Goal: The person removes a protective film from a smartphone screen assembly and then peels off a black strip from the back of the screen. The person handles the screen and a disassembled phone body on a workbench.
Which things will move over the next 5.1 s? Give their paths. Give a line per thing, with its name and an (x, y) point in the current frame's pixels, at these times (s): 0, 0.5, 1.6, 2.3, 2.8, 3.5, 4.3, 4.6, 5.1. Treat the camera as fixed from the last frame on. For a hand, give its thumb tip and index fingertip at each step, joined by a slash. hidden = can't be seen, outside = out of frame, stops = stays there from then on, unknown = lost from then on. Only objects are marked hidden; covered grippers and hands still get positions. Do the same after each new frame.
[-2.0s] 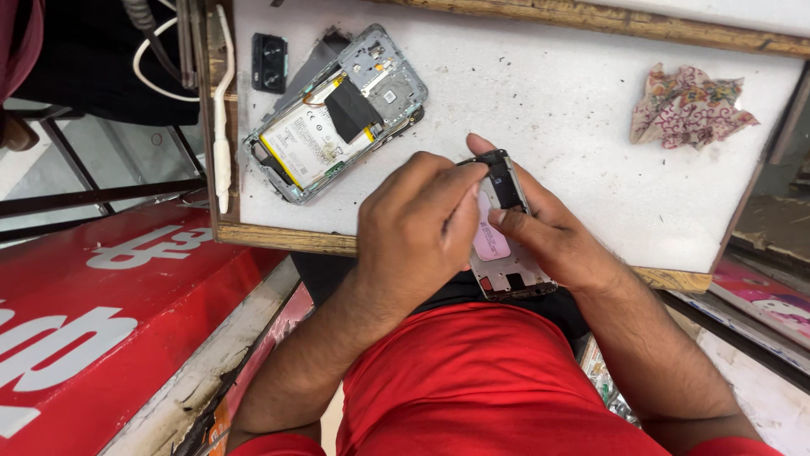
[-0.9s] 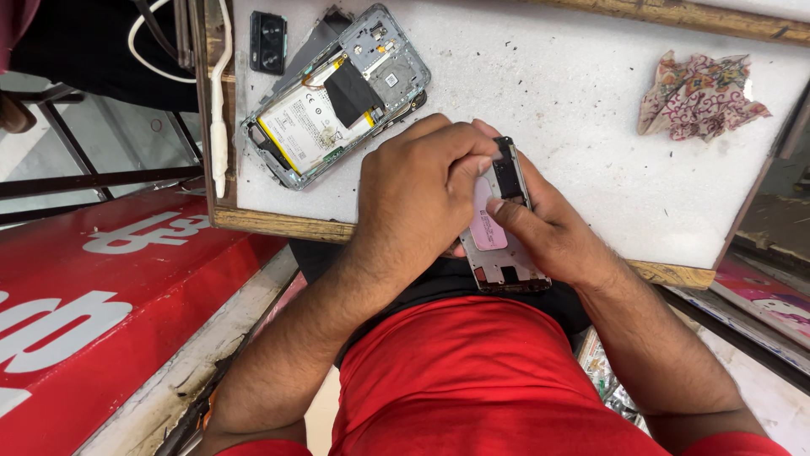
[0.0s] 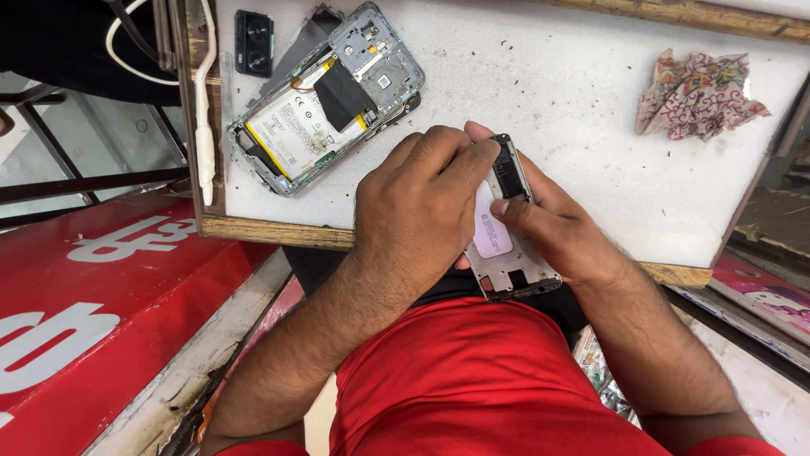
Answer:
grey phone frame with white sticker: (506, 222) (504, 222) (501, 224) (502, 224) (500, 226) (502, 233) (509, 256) (511, 254) (526, 242)
left hand: (474, 168)/(487, 141) (466, 162)/(481, 140) (467, 168)/(482, 145) (468, 173)/(480, 150) (470, 169)/(482, 145) (468, 188)/(480, 164) (493, 210)/(493, 210) (490, 210)/(492, 202) (485, 197)/(494, 171)
right hand: (499, 206)/(480, 135) (497, 205)/(475, 153) (493, 207)/(467, 168) (491, 207)/(475, 139) (494, 209)/(470, 163) (505, 201)/(469, 177) (515, 211)/(503, 227) (510, 215)/(490, 216) (525, 201)/(495, 197)

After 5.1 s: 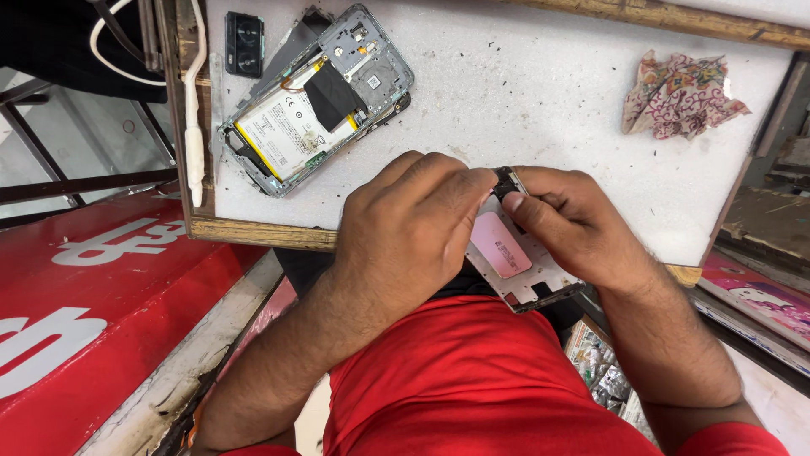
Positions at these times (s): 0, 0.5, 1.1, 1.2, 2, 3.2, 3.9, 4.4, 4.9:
grey phone frame with white sticker: (516, 242) (523, 189) (511, 176) (511, 177) (505, 177) (516, 182) (522, 180) (536, 178) (536, 178)
left hand: (475, 198)/(484, 172) (471, 156)/(462, 155) (463, 150)/(460, 132) (465, 148)/(461, 131) (469, 142)/(465, 137) (462, 197)/(462, 181) (461, 202)/(466, 189) (449, 201)/(448, 188) (464, 151)/(474, 129)
right hand: (515, 202)/(485, 197) (498, 158)/(482, 134) (486, 171)/(496, 120) (485, 170)/(497, 123) (487, 166)/(485, 136) (488, 135)/(483, 115) (607, 123)/(597, 124) (713, 132)/(720, 144) outside

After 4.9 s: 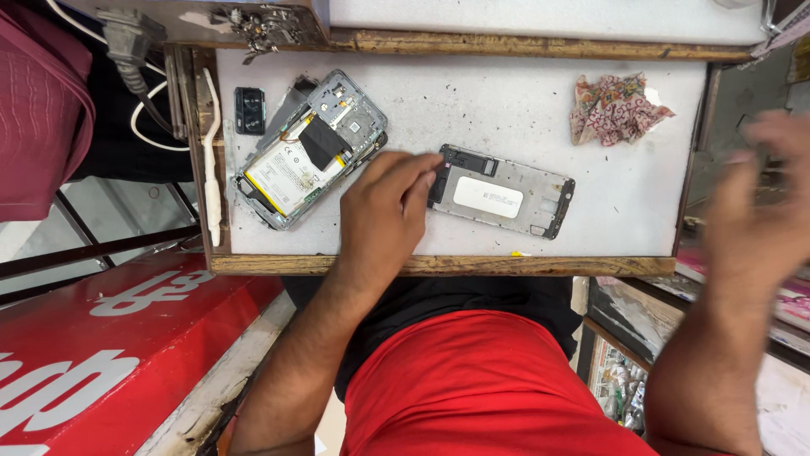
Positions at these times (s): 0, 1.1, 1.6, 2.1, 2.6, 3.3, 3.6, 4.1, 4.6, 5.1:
small black adhesive strip: hidden hidden hidden hidden hidden (430, 175) (467, 229) (399, 213) (392, 212) hidden
left hand: (430, 175)/(436, 157) (438, 152)/(446, 150) (441, 159)/(444, 161) (442, 158)/(443, 154) (443, 162)/(441, 164) (417, 174)/(419, 168) (454, 230)/(458, 218) (386, 217)/(387, 206) (385, 216)/(385, 203) (394, 213)/(395, 197)
right hand: (738, 161)/(742, 137) (464, 222)/(462, 169) (464, 225)/(462, 170) (456, 231)/(455, 168) (455, 233)/(450, 174) (533, 200)/(527, 155) (476, 239)/(471, 227) (751, 210)/(739, 216) (740, 206)/(740, 209) (679, 186)/(681, 188)

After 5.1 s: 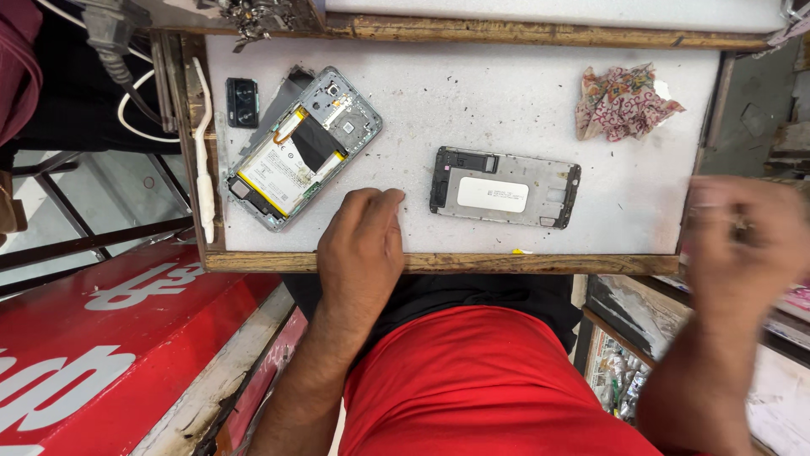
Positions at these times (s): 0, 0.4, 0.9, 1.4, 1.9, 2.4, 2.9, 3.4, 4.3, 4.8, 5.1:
grey phone frame with white sticker: (505, 187) (512, 184) (522, 177) (520, 177) (511, 183) (511, 178) (517, 177) (502, 183) (533, 254) (565, 236) (543, 229)
left hand: (396, 210)/(397, 193) (444, 178)/(444, 167) (456, 169)/(454, 148) (455, 170)/(457, 152) (430, 179)/(431, 166) (452, 174)/(451, 155) (448, 164)/(443, 153) (386, 202)/(387, 182) (455, 228)/(449, 229) (436, 217)/(436, 197) (476, 215)/(472, 193)
right hand: (695, 184)/(697, 186) (471, 241)/(463, 204) (473, 236)/(469, 203) (474, 235)/(469, 203) (477, 237)/(468, 210) (464, 223)/(466, 178) (465, 224)/(466, 183) (491, 233)/(494, 163) (576, 257)/(599, 252) (592, 221)/(590, 201) (574, 219)/(571, 200)

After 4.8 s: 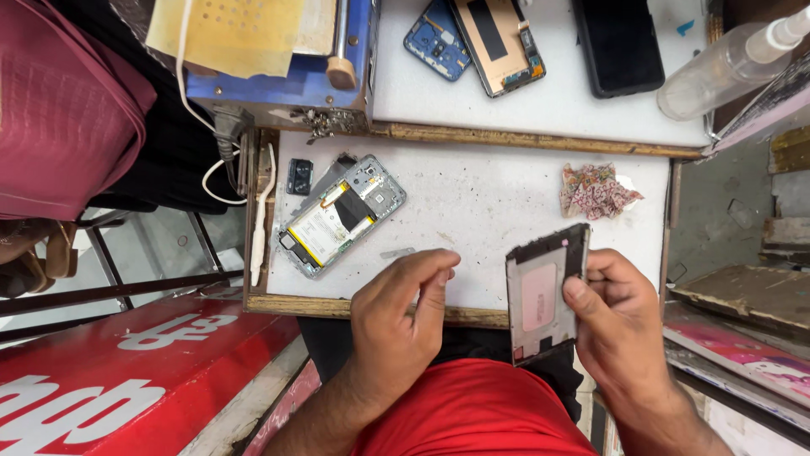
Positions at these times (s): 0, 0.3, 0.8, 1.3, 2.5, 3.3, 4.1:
grey phone frame with white sticker: (547, 291) (529, 285) (488, 275) (493, 271) (515, 208) stops
copper-backed phone screen: (496, 38) (496, 38) (496, 38) (496, 38) hidden (513, 257) (532, 250)
left hand: (446, 270)/(447, 255) (477, 271)/(474, 254) (452, 248)/(448, 244) (444, 248)/(442, 244) (525, 37)/outside (482, 290)/(452, 213) (483, 273)/(478, 244)
right hand: (572, 283)/(570, 268) (558, 281)/(555, 266) (506, 302)/(515, 295) (513, 290)/(521, 283) (541, 235)/(546, 201) (525, 261)/(510, 241) (552, 245)/(543, 242)

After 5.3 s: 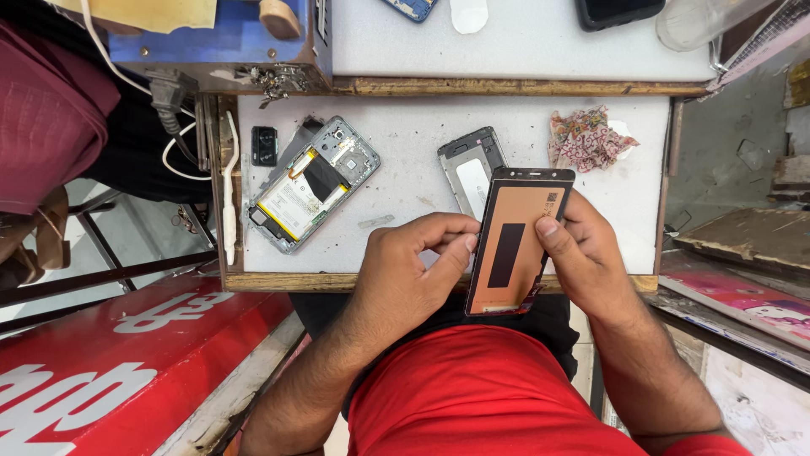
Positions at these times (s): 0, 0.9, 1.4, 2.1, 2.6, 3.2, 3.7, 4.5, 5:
left hand: (470, 242)/(476, 225) (462, 234)/(457, 228) (477, 250)/(468, 260) (480, 254)/(484, 242) (484, 255)/(487, 245) (486, 260)/(490, 244) (482, 258)/(488, 245) (483, 258)/(491, 243) (483, 259)/(485, 249)
right hand: (549, 221)/(525, 200) (530, 236)/(534, 221) (562, 210)/(533, 188) (570, 228)/(558, 204) (572, 233)/(561, 211) (568, 229)/(557, 209) (564, 230)/(555, 213) (566, 227)/(557, 208) (567, 237)/(564, 232)

